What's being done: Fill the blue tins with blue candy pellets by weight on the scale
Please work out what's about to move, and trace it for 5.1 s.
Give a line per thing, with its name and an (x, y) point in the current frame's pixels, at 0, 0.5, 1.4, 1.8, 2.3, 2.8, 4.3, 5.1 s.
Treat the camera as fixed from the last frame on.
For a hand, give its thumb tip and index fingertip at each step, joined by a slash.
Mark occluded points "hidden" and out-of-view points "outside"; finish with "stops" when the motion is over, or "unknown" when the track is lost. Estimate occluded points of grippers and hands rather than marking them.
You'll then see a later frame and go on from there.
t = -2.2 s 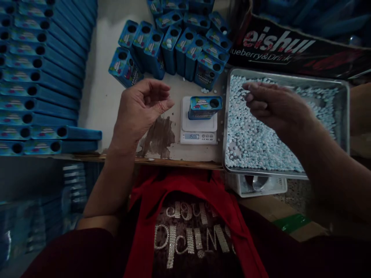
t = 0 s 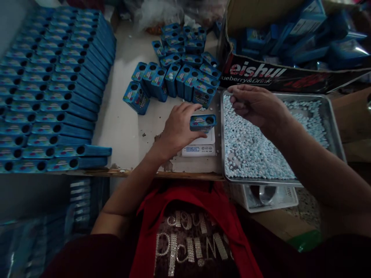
blue candy tin: (202, 123) (205, 120) (204, 119) (105, 118) (95, 140) (96, 143) (86, 140) (86, 140)
blue candy tin: (136, 97) (136, 97) (136, 97) (136, 97) (141, 101) (198, 125) (230, 122) (250, 123)
left hand: (204, 134)/(203, 109) (205, 132)/(207, 109) (205, 127)/(210, 112) (106, 123)/(110, 107) (106, 143)/(107, 130) (112, 138)/(110, 123) (223, 114)/(233, 118) (239, 118)/(246, 122)
right hand: (223, 89)/(229, 90) (227, 104)/(234, 103) (216, 102)/(215, 104) (160, 100)/(156, 94) (150, 99)/(155, 98) (211, 127)/(215, 120) (246, 111)/(238, 122) (247, 124)/(243, 123)

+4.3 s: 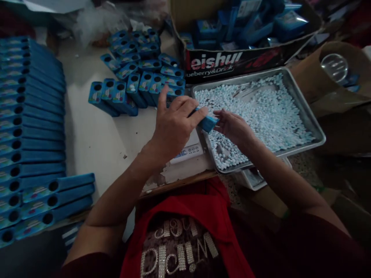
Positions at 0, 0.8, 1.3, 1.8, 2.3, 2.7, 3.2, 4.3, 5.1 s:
blue candy tin: (203, 120) (224, 114) (186, 110) (177, 130) (177, 130) (177, 130) (177, 130) (58, 167) (51, 178)
blue candy tin: (176, 94) (176, 94) (176, 94) (176, 94) (176, 94) (176, 94) (176, 94) (177, 96) (177, 132)
left hand: (195, 113)/(207, 114) (213, 111)/(221, 113) (192, 120)/(173, 108) (161, 139)/(138, 119) (144, 145)/(132, 135) (163, 146)/(147, 124) (179, 140)/(165, 121) (81, 161)/(79, 151) (111, 152)/(104, 147)
right hand: (217, 103)/(214, 115) (224, 113)/(221, 113) (221, 118)/(221, 115) (223, 132)/(226, 117) (217, 132)/(215, 130) (230, 127)/(235, 122) (208, 121)/(209, 123) (187, 98)/(185, 97) (242, 107)/(250, 114)

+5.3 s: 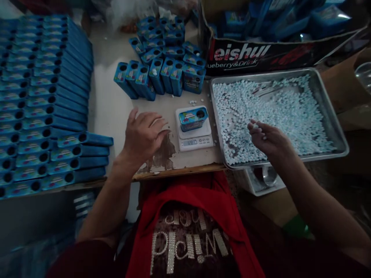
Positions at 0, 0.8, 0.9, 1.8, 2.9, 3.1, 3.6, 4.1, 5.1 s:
handful of blue candy pellets: (257, 129) (210, 98) (209, 100) (251, 119) (208, 102) (206, 104) (227, 107) (207, 106) hidden
left hand: (167, 129)/(167, 125) (180, 131)/(176, 116) (180, 130)/(176, 117) (178, 125)/(168, 105) (186, 132)/(176, 108) (185, 130)/(174, 107) (185, 130)/(175, 108) (186, 132)/(176, 109) (189, 131)/(177, 107)
right hand: (252, 122)/(256, 121) (194, 112)/(201, 111) (194, 114)/(199, 112) (242, 113)/(246, 113) (193, 116)/(196, 112) (199, 114)/(198, 113) (224, 111)/(222, 107) (207, 112)/(196, 115) (226, 114)/(232, 107)

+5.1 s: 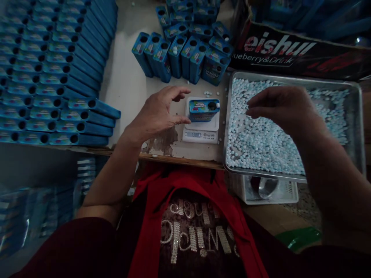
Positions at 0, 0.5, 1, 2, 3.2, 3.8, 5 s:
handful of blue candy pellets: hidden hidden (258, 100) (243, 98) (259, 120) (231, 93) hidden
left hand: (196, 121)/(190, 93) (198, 125)/(195, 98) (199, 119)/(189, 97) (193, 117)/(184, 97) (186, 115)/(181, 94) (187, 117)/(178, 100) (175, 117)/(169, 101)
right hand: (240, 113)/(249, 106) (215, 102)/(216, 106) (236, 106)/(232, 106) (219, 109)/(227, 107) (251, 109)/(256, 112) (215, 103)/(211, 102) (234, 132)/(234, 119)

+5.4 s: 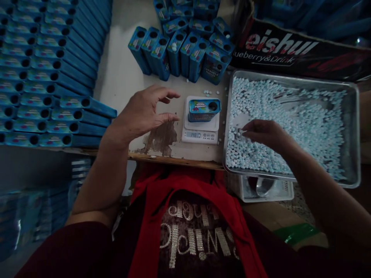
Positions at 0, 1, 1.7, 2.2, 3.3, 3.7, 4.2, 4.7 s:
blue candy tin: (87, 104) (87, 104) (87, 104) (87, 104) (101, 97) (93, 95) stops
blue candy tin: (203, 110) (203, 110) (203, 110) (208, 109) (80, 87) (79, 85) (78, 81) hidden
blue candy tin: (161, 57) (161, 57) (161, 57) (161, 57) (158, 74) (204, 106) stops
left hand: (186, 118)/(180, 98) (175, 114)/(169, 98) (181, 116)/(180, 91) (200, 111)/(213, 97) (109, 102)/(114, 89) (90, 99)/(83, 63) (179, 135)/(184, 130) (165, 131)/(168, 123)
right hand: (240, 134)/(243, 133) (210, 101)/(213, 101) (230, 147)/(228, 134) (237, 137)/(239, 137) (173, 82)/(180, 76) (222, 105)/(230, 94) (237, 145)/(240, 143) (293, 109)/(287, 113)

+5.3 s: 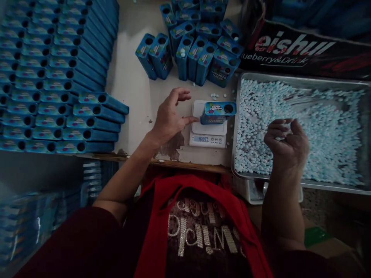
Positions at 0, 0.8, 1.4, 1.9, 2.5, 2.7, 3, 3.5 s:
blue candy tin: (218, 112) (252, 107) (293, 117) (228, 105) (215, 112) stops
left hand: (201, 121)/(190, 92) (241, 109)/(251, 101) (272, 108)/(286, 114) (228, 114)/(215, 96) (180, 117)/(174, 99) (170, 116)/(165, 97) (172, 116)/(167, 95) (187, 118)/(185, 92)

